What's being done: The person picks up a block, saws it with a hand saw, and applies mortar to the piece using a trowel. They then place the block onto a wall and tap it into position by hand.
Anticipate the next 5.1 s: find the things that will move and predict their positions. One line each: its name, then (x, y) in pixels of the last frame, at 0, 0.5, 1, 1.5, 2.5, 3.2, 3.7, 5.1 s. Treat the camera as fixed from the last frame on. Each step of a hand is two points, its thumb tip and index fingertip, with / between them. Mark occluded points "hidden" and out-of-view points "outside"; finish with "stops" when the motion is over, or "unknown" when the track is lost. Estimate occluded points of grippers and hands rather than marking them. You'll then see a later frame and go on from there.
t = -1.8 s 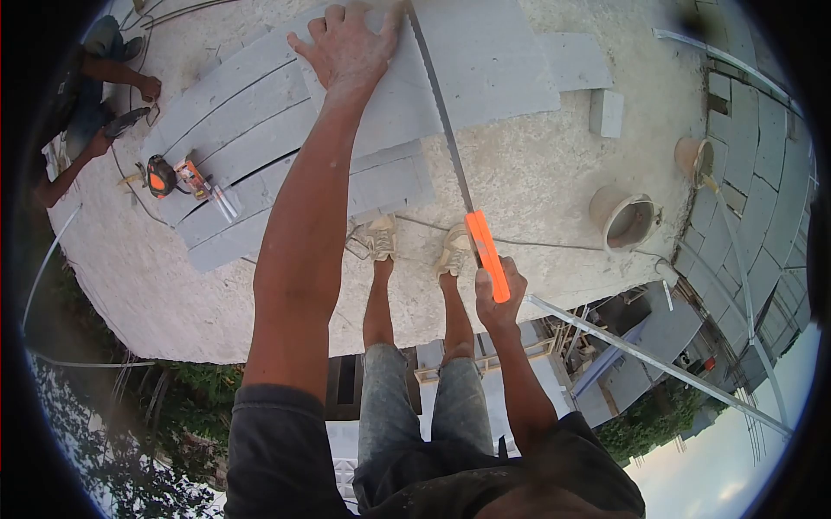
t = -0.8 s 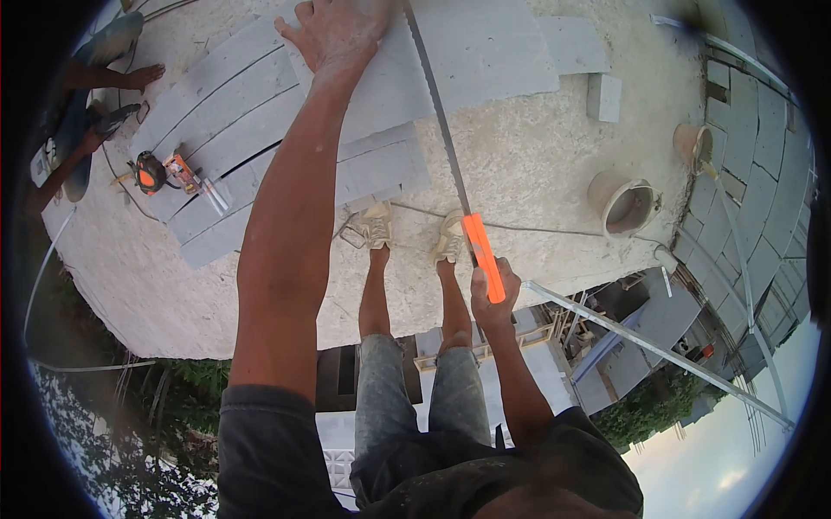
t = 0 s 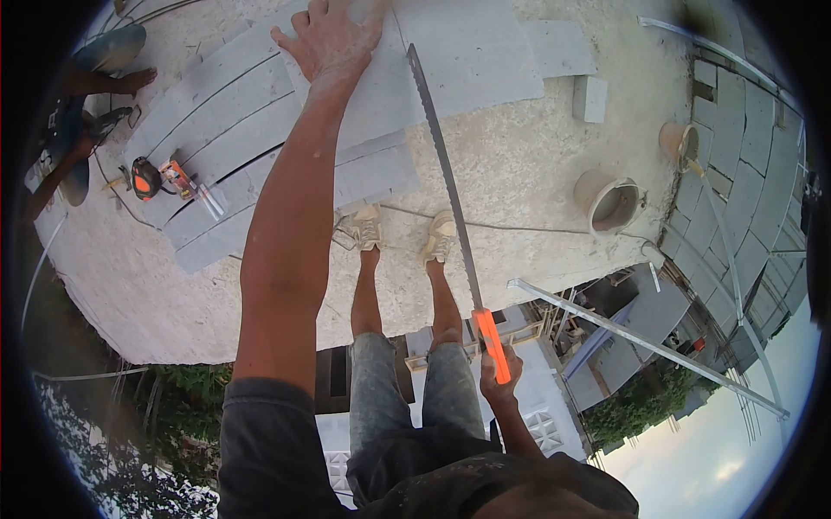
hand saw with orange handle: (461, 227) (479, 350) (502, 168) (461, 172) (386, 4) (454, 144) (420, 82) (456, 99)
left hand: (378, 2)/(341, 3) (376, 4)/(339, 5) outside/(348, 2) outside/(350, 2) outside/(351, 5) (377, 16)/(355, 19) (378, 13)/(353, 18) (375, 0)/(354, 4)
right hand: (483, 354)/(486, 349) (501, 420)/(507, 423) (509, 353)/(529, 336) (485, 352)/(510, 325) (432, 115)/(458, 79) (498, 321)/(535, 261) (479, 240)/(499, 191) (510, 291)/(550, 239)

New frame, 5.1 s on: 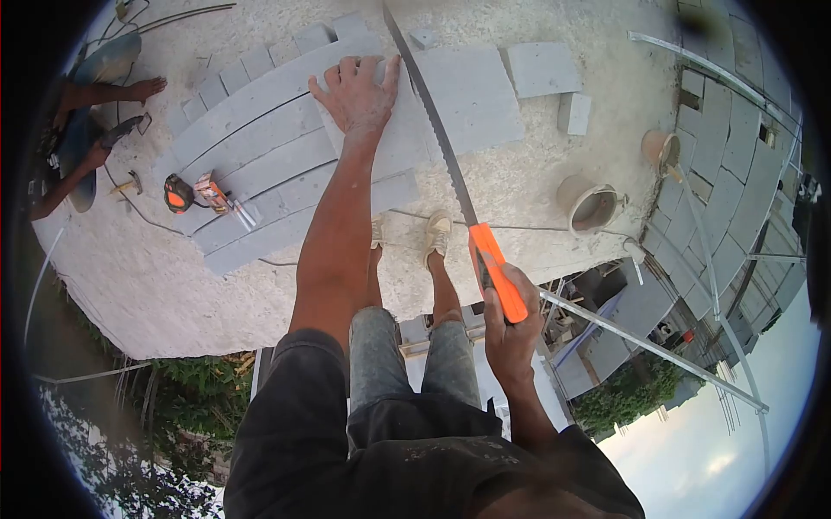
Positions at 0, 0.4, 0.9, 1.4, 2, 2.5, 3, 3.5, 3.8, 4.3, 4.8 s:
hand saw with orange handle: (458, 179) (466, 192) (454, 193) (450, 179) (448, 160) (439, 122) (441, 131) (451, 192) (436, 117) (442, 148) (452, 201)
right hand: (486, 296)/(509, 269) (489, 315)/(513, 289) (480, 314)/(498, 286) (485, 280)/(496, 253) (478, 246)/(491, 217) (465, 216)/(479, 188) (462, 219)/(478, 189) (471, 289)/(489, 260) (457, 203)/(474, 177) (462, 229)/(477, 204) (475, 291)/(491, 264)

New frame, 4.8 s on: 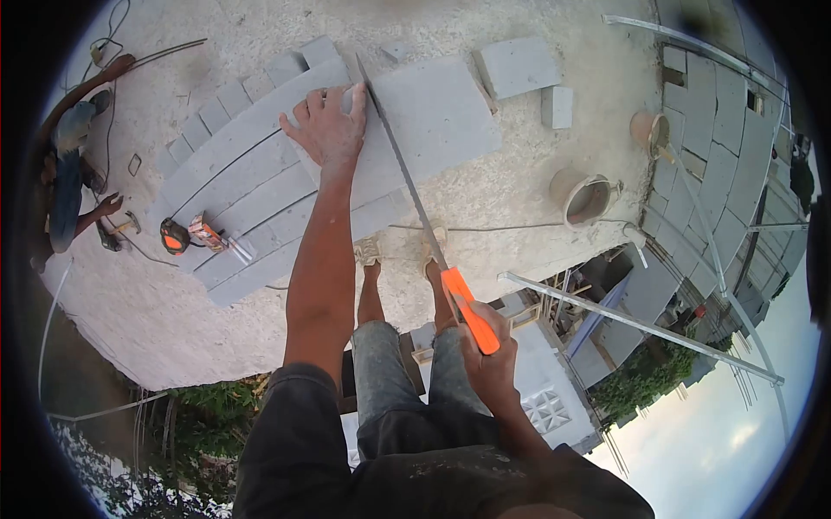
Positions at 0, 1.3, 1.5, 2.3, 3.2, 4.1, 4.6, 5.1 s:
hand saw with orange handle: (427, 228) (419, 177) (427, 191) (448, 277) (440, 255) (418, 202) stops
left hand: (363, 81)/(341, 81) (365, 89)/(340, 84) (359, 108)/(332, 88) (362, 126)/(332, 102) (364, 116)/(332, 90) (365, 127)/(334, 102) stops
right hand: (458, 313)/(471, 286) (432, 238)/(447, 206) (435, 257)/(462, 218) (475, 361)/(491, 339) (466, 334)/(480, 308) (442, 270)/(453, 242) (445, 292)/(458, 265) (448, 302)/(461, 275)

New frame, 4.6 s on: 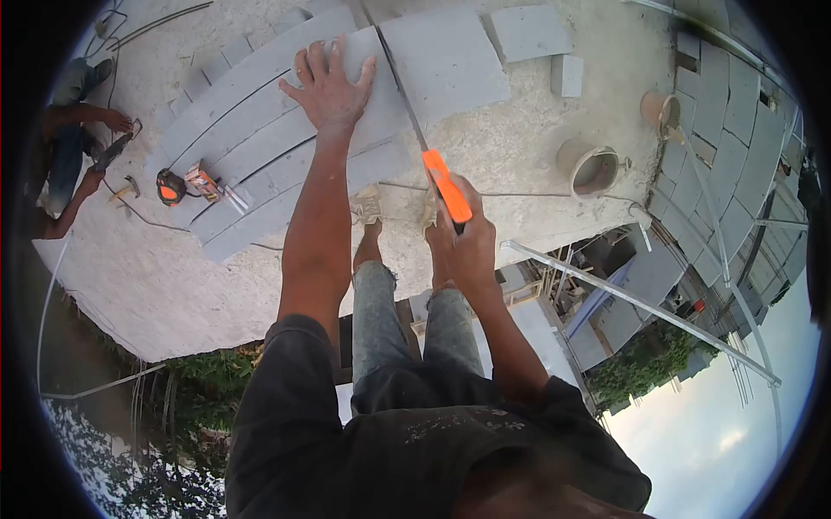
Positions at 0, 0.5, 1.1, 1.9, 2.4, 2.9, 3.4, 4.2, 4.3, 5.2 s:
hand saw with orange handle: (418, 132) (423, 138) (466, 213) (423, 125) (429, 137) (440, 143) (442, 150) (478, 252) (465, 216) (456, 220)
right hand: (445, 227)/(460, 199) (449, 240)/(463, 212) (472, 300)/(482, 271) (441, 198)/(454, 172) (442, 223)/(454, 194) (447, 221)/(460, 193) (447, 233)/(461, 206) (470, 321)/(485, 298) (464, 284)/(479, 256) (457, 295)/(467, 271)

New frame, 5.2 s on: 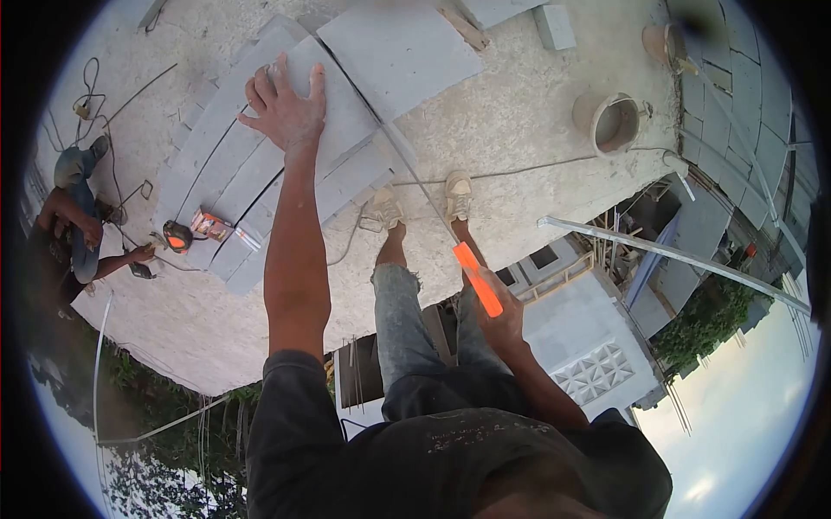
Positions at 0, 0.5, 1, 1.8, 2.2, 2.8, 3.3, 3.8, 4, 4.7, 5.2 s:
hand saw with orange handle: (436, 210) (406, 191) (358, 145) (413, 234) (388, 191) (356, 129) (452, 116) (428, 68) stops
grey lightweight concrete block: (316, 105) (316, 105) (316, 105) (316, 105) (316, 105) (316, 105) (316, 106) (308, 118) (313, 132) (374, 173) (316, 332)
left hand: (321, 70)/(282, 57) (324, 70)/(283, 57) (329, 66)/(287, 55) (325, 69)/(285, 58) (326, 67)/(287, 56) (325, 69)/(285, 58) (307, 69)/(265, 66) (280, 81)/(261, 85) (263, 116)/(259, 118) (396, 233)/(332, 174) (344, 375)/(283, 355)
right hand: (472, 292)/(476, 264) (465, 276)/(471, 244) (442, 238)/(450, 201) (498, 318)/(510, 286) (476, 250)/(480, 212) (438, 191)/(440, 152) (490, 178)/(481, 155) (450, 210)/(458, 178) (397, 148)/(401, 125) (520, 326)/(526, 310) (527, 328)/(522, 320)

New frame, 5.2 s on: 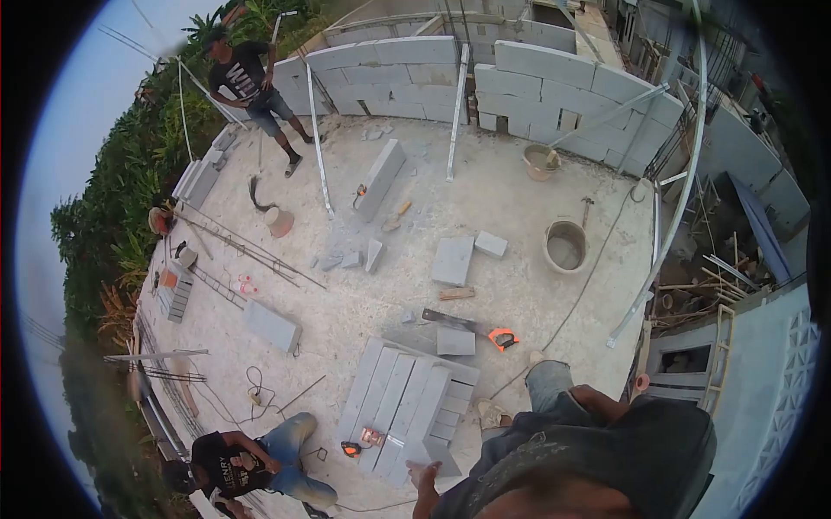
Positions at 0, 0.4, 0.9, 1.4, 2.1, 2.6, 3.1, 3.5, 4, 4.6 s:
grey lightweight concrete block: (431, 457) (457, 434) (492, 400) (467, 293) (433, 174) (444, 158) (424, 116) (455, 75) (458, 117) (457, 105)
mortar trowel with wooden handle: (551, 160) (551, 160) (551, 160) (551, 160) (551, 160) (551, 160) (551, 160) (551, 160) (548, 158) (541, 138)
left hand: (442, 463)/(408, 463) (489, 469)/(453, 469) (506, 409)/(466, 411) (466, 330)/(435, 322) (434, 183)/(410, 174) (444, 159)/(435, 162) (428, 119)/(413, 124) (447, 82)/(438, 75) (450, 116)/(440, 111) (450, 103)/(437, 103)
right hand: (566, 393)/(569, 395) (578, 355)/(580, 357) (599, 266)/(594, 258) (565, 217)/(565, 211) (546, 176)/(546, 178) (550, 119)/(551, 119) (540, 115)/(544, 116) (535, 126)/(542, 125) (543, 158)/(549, 159) (538, 137)/(536, 143)

